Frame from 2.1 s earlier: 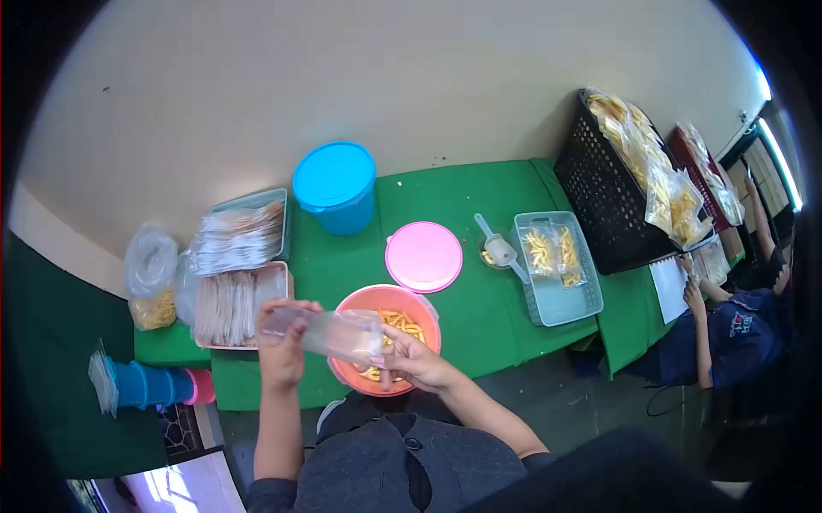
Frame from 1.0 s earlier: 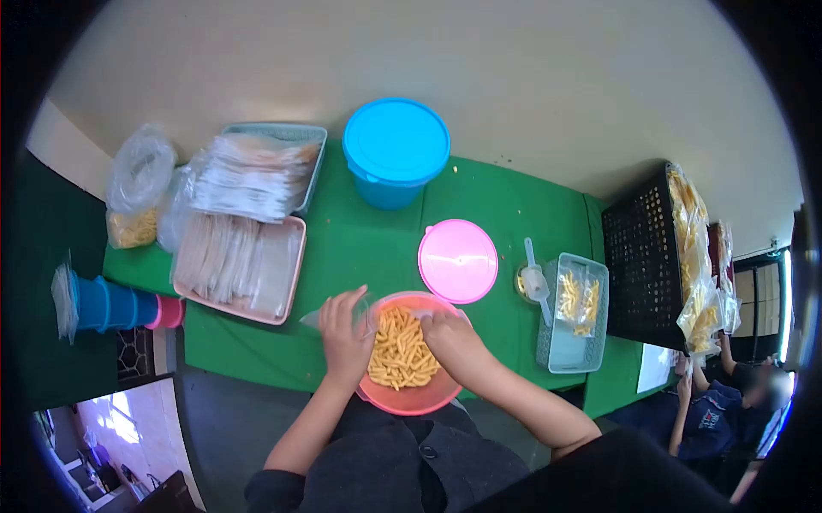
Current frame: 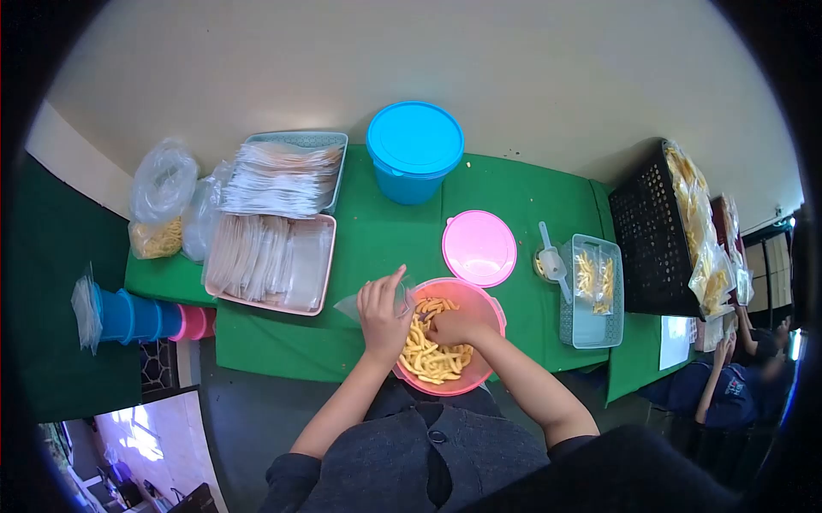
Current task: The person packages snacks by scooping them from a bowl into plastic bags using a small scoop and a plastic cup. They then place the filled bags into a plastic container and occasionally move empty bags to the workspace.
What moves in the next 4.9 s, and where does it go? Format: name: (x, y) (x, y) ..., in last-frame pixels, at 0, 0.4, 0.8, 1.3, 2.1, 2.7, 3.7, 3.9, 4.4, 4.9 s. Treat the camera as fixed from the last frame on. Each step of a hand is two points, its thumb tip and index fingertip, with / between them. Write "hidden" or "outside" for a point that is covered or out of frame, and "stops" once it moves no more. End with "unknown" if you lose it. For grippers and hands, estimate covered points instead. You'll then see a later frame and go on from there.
small translucent plastic scoop: (429, 328) (432, 315) (440, 313) (465, 337) (513, 323) (505, 340) (485, 329) (481, 328) (446, 326) (448, 339)
clear zip plastic bag: (375, 303) (387, 297) (380, 299) (373, 327) (458, 336) (460, 342) (417, 327) (398, 340) (395, 328) (397, 325)
left hand: (408, 295)/(401, 269) (408, 293)/(394, 265) (408, 294)/(398, 269) (397, 312)/(351, 294) (474, 361)/(461, 293) (462, 359)/(477, 306) (442, 331)/(414, 280) (427, 336)/(369, 281) (422, 328)/(379, 275) (425, 324)/(394, 281)
right hand: (430, 331)/(443, 333) (429, 309)/(431, 311) (431, 305)/(432, 311) (493, 313)/(484, 321) (553, 301)/(547, 307) (516, 330)/(514, 329) (506, 333)/(503, 313) (485, 337)/(487, 312) (449, 317)/(447, 315) (455, 323)/(450, 323)

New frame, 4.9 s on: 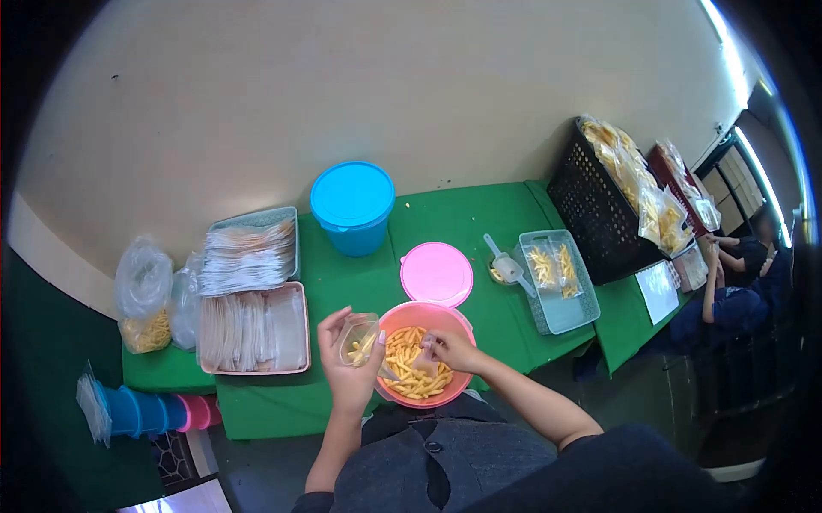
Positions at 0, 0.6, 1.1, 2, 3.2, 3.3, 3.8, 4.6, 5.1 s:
small translucent plastic scoop: (425, 359) (415, 363) (414, 355) (478, 334) (443, 363) (435, 366) hidden hidden hidden
clear zip plastic bag: (361, 345) (367, 356) (362, 364) (436, 353) (385, 319) (394, 321) (427, 337) (420, 320) (405, 299)
left hand: (384, 339)/(349, 310) (384, 347)/(320, 308) (358, 355)/(289, 326) (456, 364)/(417, 305) (397, 318)/(352, 290) (394, 313)/(368, 287) (409, 317)/(410, 283) (416, 310)/(408, 292) (394, 278)/(400, 274)
right hand: (427, 343)/(423, 345) (425, 343)/(418, 348) (443, 333)/(434, 333) (546, 305)/(532, 300) (465, 330)/(461, 323) (450, 339)/(451, 326) (429, 315)/(426, 311) (427, 294)/(426, 298) (406, 284)/(407, 286)

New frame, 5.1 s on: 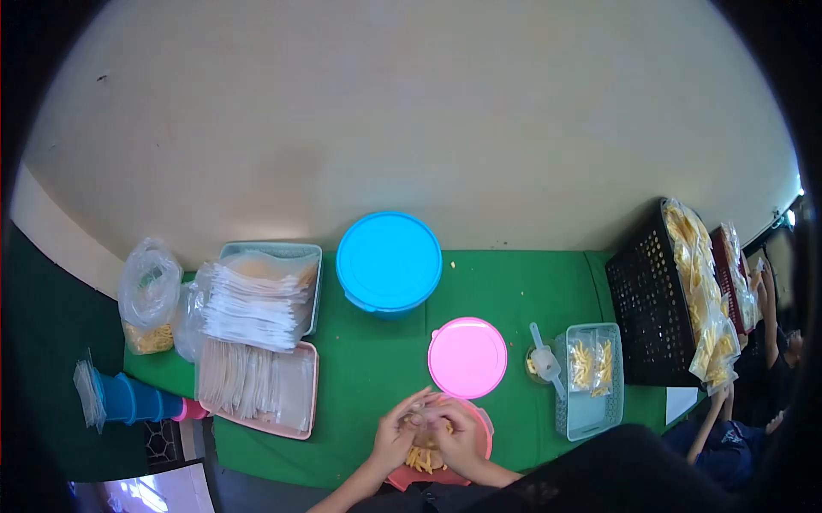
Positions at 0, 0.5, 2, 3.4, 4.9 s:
clear zip plastic bag: (428, 432) (445, 461) outside (610, 424) (609, 459)
left hand: (420, 413)/(428, 397) (427, 423)/(440, 412) (441, 500)/(452, 494) (327, 419)/(334, 418) (314, 423)/(306, 413)
right hand: (432, 414)/(432, 414) (456, 428)/(455, 430) (491, 500)/(474, 497) (581, 403)/(596, 399) (522, 442)/(505, 438)

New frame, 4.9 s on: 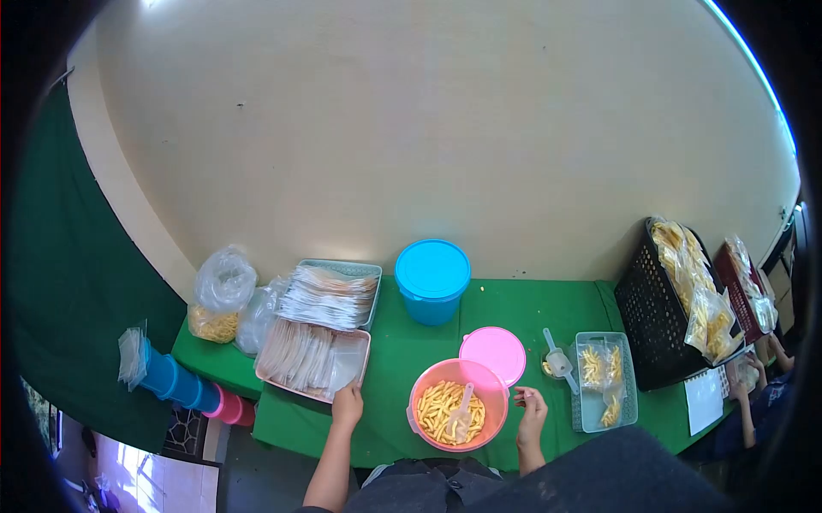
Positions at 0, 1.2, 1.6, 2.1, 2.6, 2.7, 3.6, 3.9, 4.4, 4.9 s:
small translucent plastic scoop: (460, 416) (460, 416) (460, 416) (460, 416) (460, 416) (460, 416) (471, 423) (460, 410) (456, 391) (450, 406)
clear zip plastic bag: (344, 369) (456, 408) (455, 392) (440, 380) (442, 409) (436, 414) (384, 389) (375, 383) (410, 390) (408, 393)
left hand: (360, 384)/(355, 379) (403, 391)/(374, 349) (455, 398)/(447, 364) (467, 416)/(485, 388) (460, 416)/(451, 395) (458, 423)/(446, 403) (395, 379)/(378, 370) (389, 375)/(373, 366) (420, 391)/(412, 378) (420, 392)/(412, 383)
right hand: (530, 391)/(517, 390) (466, 420)/(464, 420) (500, 397)/(494, 395) (469, 419)/(469, 416) (458, 424)/(472, 396) (446, 433)/(462, 398) (476, 414)/(471, 405) (473, 404)/(474, 402) (465, 396)/(471, 387) (449, 410)/(454, 407)

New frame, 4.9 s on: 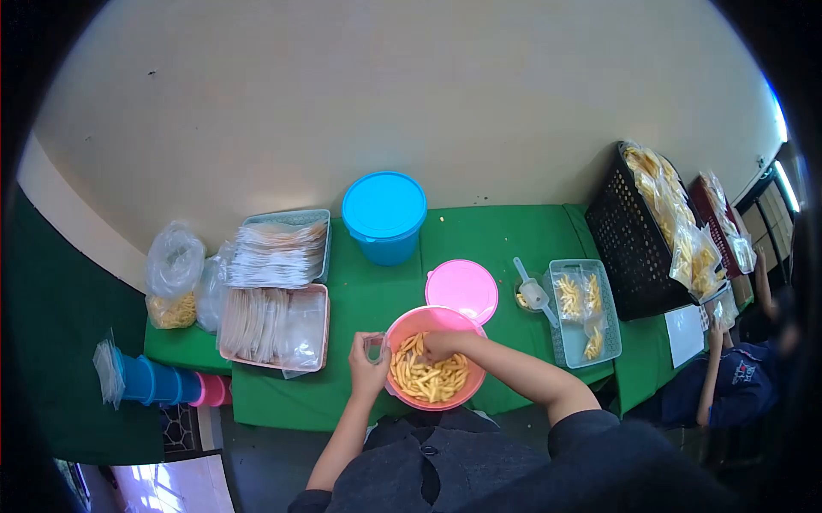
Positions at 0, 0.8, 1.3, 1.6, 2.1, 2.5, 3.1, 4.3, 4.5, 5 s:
small translucent plastic scoop: (423, 355) (432, 350) (492, 346) (487, 357) (488, 360) (471, 351) (478, 344) (438, 361) (433, 360) (430, 359)
clear zip plastic bag: (375, 350) (371, 355) (397, 355) (438, 366) (438, 370) (429, 354) (425, 353) (360, 351) (364, 351) (338, 340)
left hand: (387, 346)/(376, 338) (385, 350)/(370, 341) (416, 351)/(392, 328) (455, 378)/(444, 333) (452, 381)/(441, 340) (444, 370)/(427, 324) (440, 358)/(412, 316) (379, 345)/(346, 318) (383, 344)/(351, 318) (348, 329)/(314, 309)
right hand: (422, 359)/(428, 354) (431, 328)/(430, 338) (538, 318)/(525, 320) (534, 329)/(524, 332) (519, 340)/(514, 339) (492, 342)/(492, 336) (503, 338)/(501, 331) (437, 347)/(434, 355) (428, 346)/(431, 354) (441, 336)/(436, 345)

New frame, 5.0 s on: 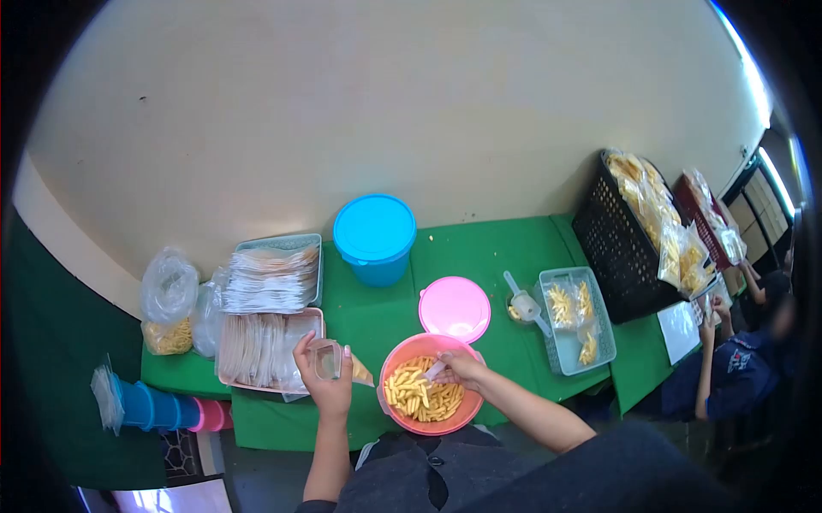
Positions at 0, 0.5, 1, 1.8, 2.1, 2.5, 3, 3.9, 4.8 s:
small translucent plastic scoop: (428, 376) (442, 368) (487, 353) (488, 362) (484, 362) (451, 370) hidden hidden (446, 362)
clear zip plastic bag: (338, 363) (323, 375) (423, 373) (440, 374) (437, 374) (396, 371) (434, 374) (460, 392) (569, 340)
left hand: (347, 351)/(313, 334) (334, 366)/(286, 349) (443, 388)/(405, 331) (455, 390)/(438, 337) (451, 387)/(430, 336) (385, 366)/(358, 317) (423, 371)/(421, 352) (434, 366)/(440, 364) (293, 370)/(276, 354)
right hand: (437, 353)/(432, 362) (468, 340)/(457, 347) (539, 323)/(528, 323) (535, 342)/(523, 343) (536, 338)/(523, 340) (482, 353)/(483, 346) (449, 365)/(451, 351) (478, 368)/(472, 365) (558, 326)/(559, 322)

